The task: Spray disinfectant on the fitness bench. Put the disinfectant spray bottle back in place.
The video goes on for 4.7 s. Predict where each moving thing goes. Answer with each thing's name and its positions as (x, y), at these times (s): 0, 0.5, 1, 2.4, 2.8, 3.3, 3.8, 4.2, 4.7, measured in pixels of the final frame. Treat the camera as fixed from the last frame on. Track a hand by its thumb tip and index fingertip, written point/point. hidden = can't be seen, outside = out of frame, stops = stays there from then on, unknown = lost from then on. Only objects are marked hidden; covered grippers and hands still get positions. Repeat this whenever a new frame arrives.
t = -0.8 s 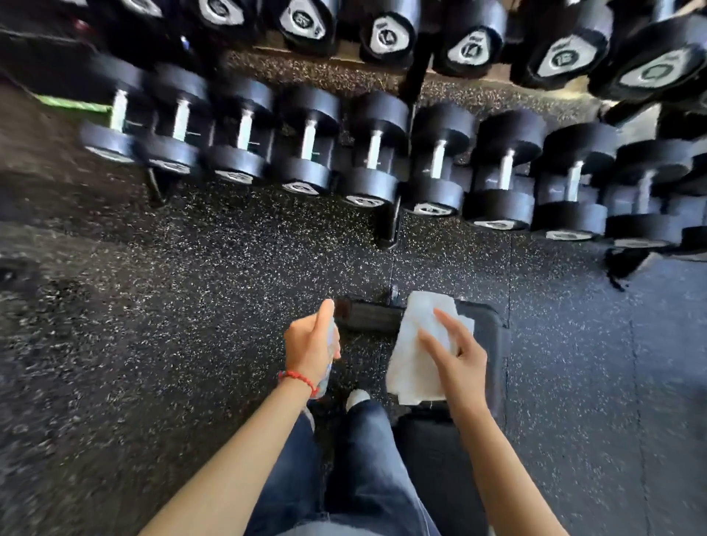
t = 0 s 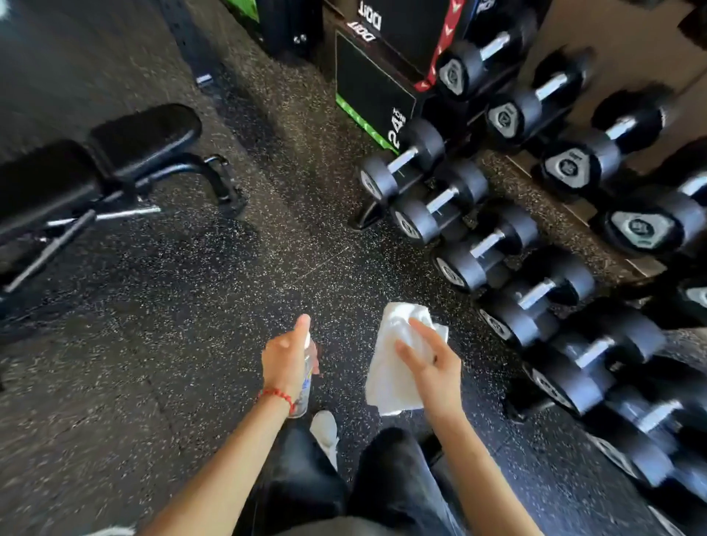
small clear spray bottle: (304, 376) (299, 250) (275, 139) outside outside outside outside outside outside
white cleaning cloth: (401, 358) (374, 214) (342, 119) outside outside outside outside outside outside
left hand: (303, 312)/(311, 357) (287, 203)/(305, 239) (255, 94)/(277, 139) outside outside outside outside outside outside
right hand: (397, 340)/(407, 317) (368, 199)/(373, 185) (336, 110)/(338, 96) outside outside outside outside outside outside

